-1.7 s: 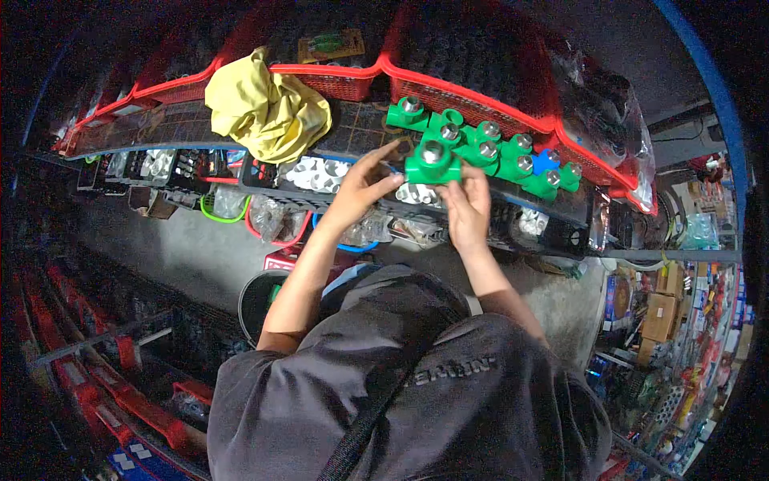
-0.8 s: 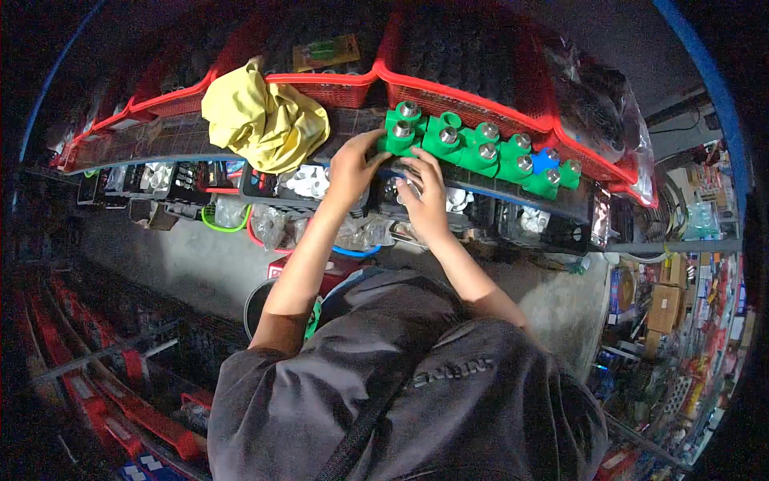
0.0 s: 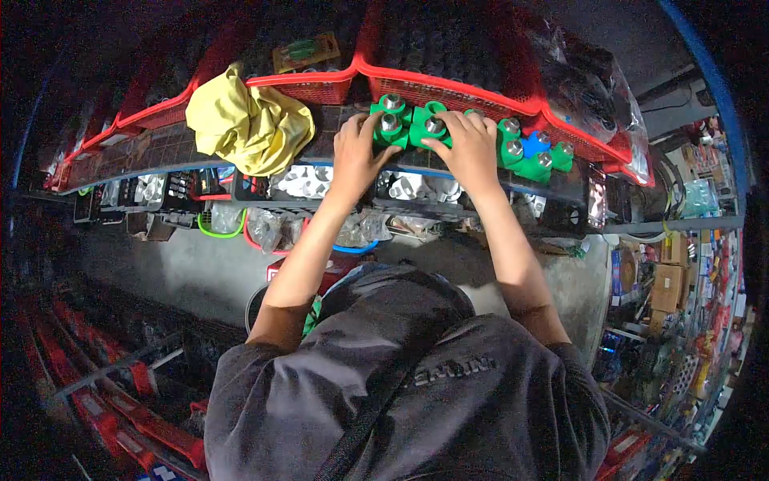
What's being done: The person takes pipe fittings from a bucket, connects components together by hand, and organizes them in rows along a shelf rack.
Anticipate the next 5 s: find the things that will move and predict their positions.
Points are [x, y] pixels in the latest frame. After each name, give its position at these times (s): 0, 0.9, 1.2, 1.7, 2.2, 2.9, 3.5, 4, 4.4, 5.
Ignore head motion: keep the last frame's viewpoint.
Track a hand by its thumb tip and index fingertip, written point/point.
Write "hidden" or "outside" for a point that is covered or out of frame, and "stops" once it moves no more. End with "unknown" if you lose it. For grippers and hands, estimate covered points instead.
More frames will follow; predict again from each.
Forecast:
blue tee pipe fitting: hidden hidden hidden hidden hidden [277, 344] [277, 344] [277, 344] [277, 344] [248, 347]
gray plastic bucket: [272, 313] [272, 313] [272, 313] [272, 313] [272, 313] [272, 313] [283, 321] [243, 322] [233, 321] [231, 317]
left hand: [396, 149]/[378, 112] [401, 148]/[383, 104] [405, 146]/[383, 107] [435, 138]/[435, 115] [349, 164]/[339, 147] [305, 356]/[293, 367] [316, 341]/[317, 339] [271, 341]/[270, 344] [264, 343]/[270, 344] [240, 325]/[234, 323]
right hand: [429, 139]/[440, 115] [437, 136]/[445, 114] [475, 144]/[483, 126] [477, 152]/[483, 135] [490, 148]/[498, 129] [328, 266]/[319, 255] [337, 322]/[311, 313] [321, 312]/[300, 301] [258, 311]/[247, 306] [260, 321]/[250, 320]

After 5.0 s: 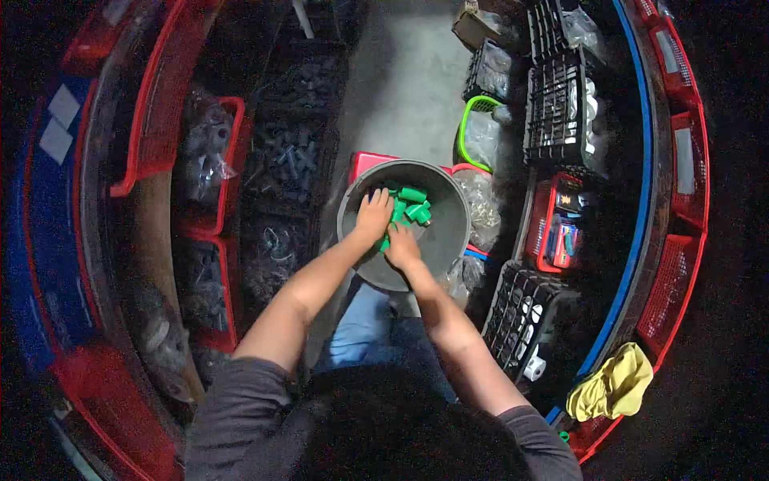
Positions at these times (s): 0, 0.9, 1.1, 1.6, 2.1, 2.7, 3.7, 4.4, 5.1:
blue tee pipe fitting: [387, 295] [377, 218] [392, 235] [535, 370] [497, 467] [530, 466] [549, 446] [535, 471] [578, 432]
green tee pipe fitting: hidden [387, 237] [427, 253] [499, 408] [454, 475] outside outside stops
left hand: [384, 213]/[386, 199] [376, 225]/[363, 221] [384, 236]/[374, 236] [522, 360]/[525, 336] [494, 466]/[503, 457] [523, 464]/[537, 455] [539, 443]/[557, 434] [527, 473]/[544, 468] [572, 435]/[585, 427]
right hand: [388, 244]/[389, 226] [396, 237]/[404, 222] [447, 258]/[446, 247] [498, 425]/[508, 405] outside/[460, 479] outside outside outside [525, 462]/[541, 456]

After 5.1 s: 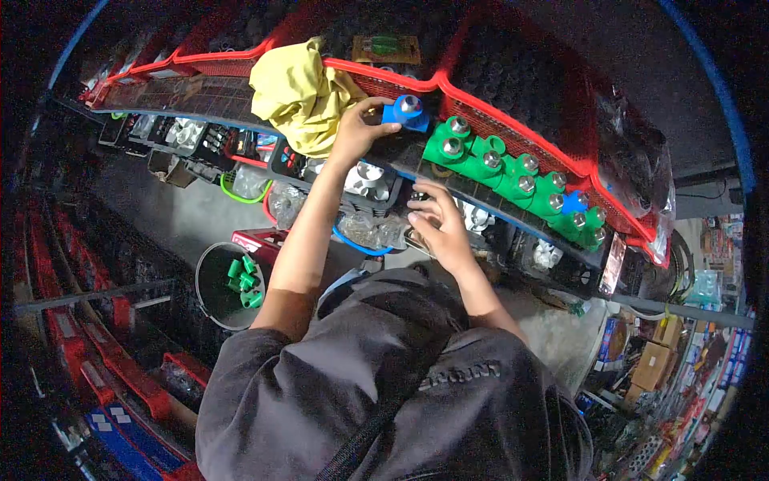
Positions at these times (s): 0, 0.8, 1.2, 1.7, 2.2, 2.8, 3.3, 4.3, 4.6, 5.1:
green tee pipe fitting: hidden hidden hidden hidden hidden hidden [243, 303] [231, 298] [230, 283] [357, 241]
green tee pipe fitting: hidden hidden hidden hidden hidden hidden [243, 292] [240, 285] [240, 260] [388, 231]
left hand: [401, 129]/[394, 106] [400, 129]/[403, 106] [401, 126]/[399, 108] [393, 128]/[391, 109] [354, 220]/[351, 213] [258, 251]/[262, 247] [231, 294]/[232, 295] [227, 301]/[233, 304] [219, 287]/[226, 271] [344, 248]/[358, 220]
right hand: [409, 218]/[415, 186] [416, 197]/[420, 173] [418, 198]/[421, 177] [420, 210]/[418, 193] [436, 257]/[427, 249] [403, 319]/[402, 309] [240, 284]/[245, 278] [239, 288]/[241, 279] [243, 257]/[246, 255] [392, 251]/[393, 230]

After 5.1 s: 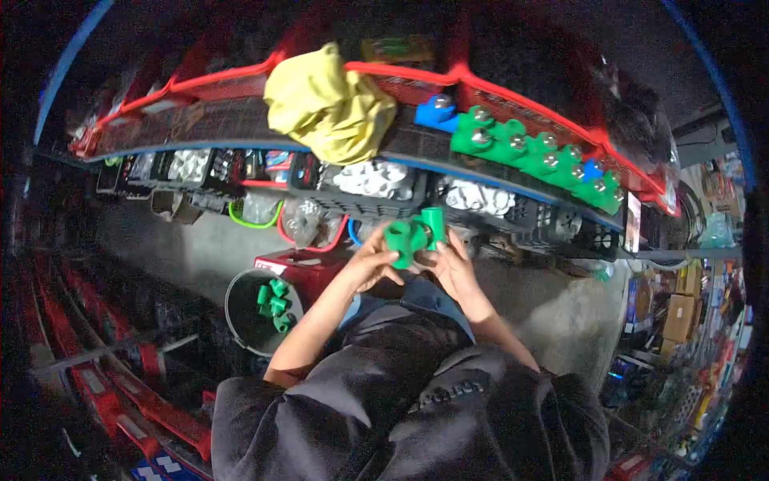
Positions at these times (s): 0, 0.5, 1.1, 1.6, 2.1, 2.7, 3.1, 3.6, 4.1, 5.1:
green tee pipe fitting: [402, 240] [450, 214] [430, 134] stops
green tee pipe fitting: [430, 226] [483, 220] [449, 185] [443, 188] [461, 196] [508, 196] [597, 188] [599, 162] stops
left hand: [395, 249]/[400, 220] [450, 218]/[415, 180] [432, 148]/[423, 114] [437, 147]/[433, 114] [454, 209]/[448, 183] [488, 213]/[500, 178] [569, 202]/[586, 169] [581, 191]/[589, 159] [579, 194]/[592, 164] [577, 176]/[581, 163]
right hand: [439, 244]/[434, 224] [492, 236]/[491, 215] [459, 208]/[462, 179] [449, 209]/[455, 179] [463, 219]/[476, 201] [510, 212]/[531, 188] [592, 203]/[612, 197] [591, 180]/[608, 178] [585, 179]/[600, 178] [594, 167]/[616, 166]

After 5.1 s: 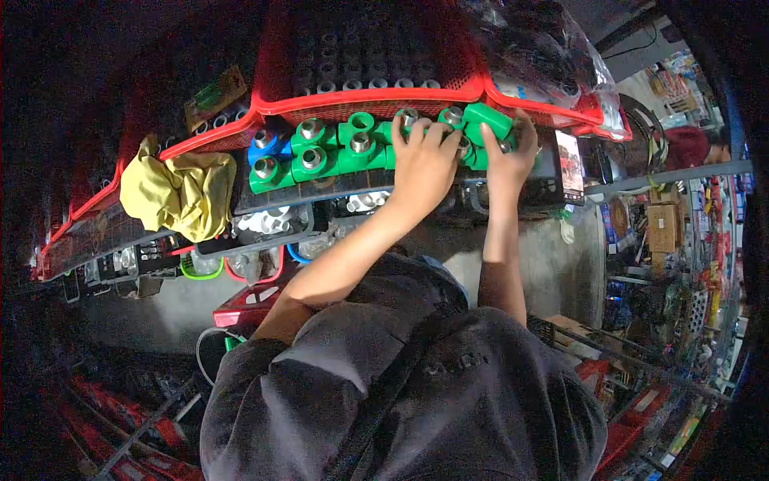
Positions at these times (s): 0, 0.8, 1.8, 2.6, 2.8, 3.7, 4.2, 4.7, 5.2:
green tee pipe fitting: [487, 123] [491, 126] [475, 116] stops
green tee pipe fitting: hidden hidden hidden hidden hidden [224, 416] [236, 377] [246, 362] [217, 373]
left hand: [459, 150]/[458, 132] [460, 158]/[452, 120] [459, 160]/[442, 104] [464, 190]/[431, 134] [407, 212]/[389, 161] [244, 337]/[240, 307] [244, 369]/[244, 369] [256, 359]/[257, 361] [226, 372]/[227, 374]
right hand: [484, 126]/[518, 114] [492, 138]/[518, 123] [479, 130]/[503, 104] [506, 150]/[521, 130] [497, 243]/[500, 226] [431, 295]/[431, 279] [212, 340]/[215, 333] [246, 367]/[247, 365] [235, 369]/[223, 357]

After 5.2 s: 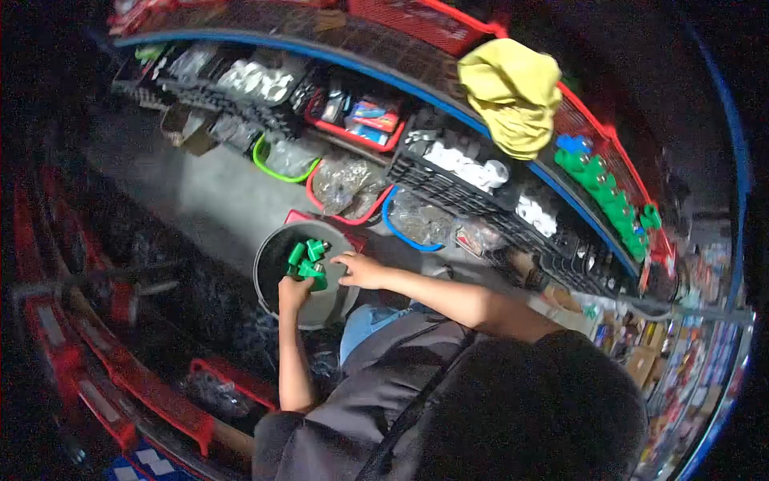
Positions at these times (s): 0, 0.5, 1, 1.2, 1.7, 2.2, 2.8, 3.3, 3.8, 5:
green tee pipe fitting: [300, 274] [500, 253] [618, 211] [626, 182] [611, 156] [608, 156] stops
gray plastic bucket: [306, 274] [306, 274] [306, 274] [306, 274] [306, 274] [306, 274] [306, 274] [306, 274] [306, 274] [257, 265]
yellow cloth: [511, 94] [511, 94] [511, 94] [511, 94] [511, 94] [511, 94] [516, 94] [502, 115] [501, 101] [506, 106]
left hand: [312, 279]/[304, 282] [483, 251]/[479, 248] [595, 212]/[595, 202] [604, 182]/[603, 175] [596, 154]/[594, 148] [597, 158]/[593, 146] [548, 126]/[539, 85] [524, 136]/[504, 124] [327, 215]/[311, 210] [270, 301]/[275, 307]
right hand: [340, 282]/[330, 261] [496, 271]/[489, 248] [604, 225]/[614, 210] [615, 196]/[624, 182] [608, 167]/[614, 160] [607, 169]/[619, 159] [585, 198]/[595, 183] [518, 155]/[530, 118] [518, 123]/[528, 103] [366, 276]/[355, 257]

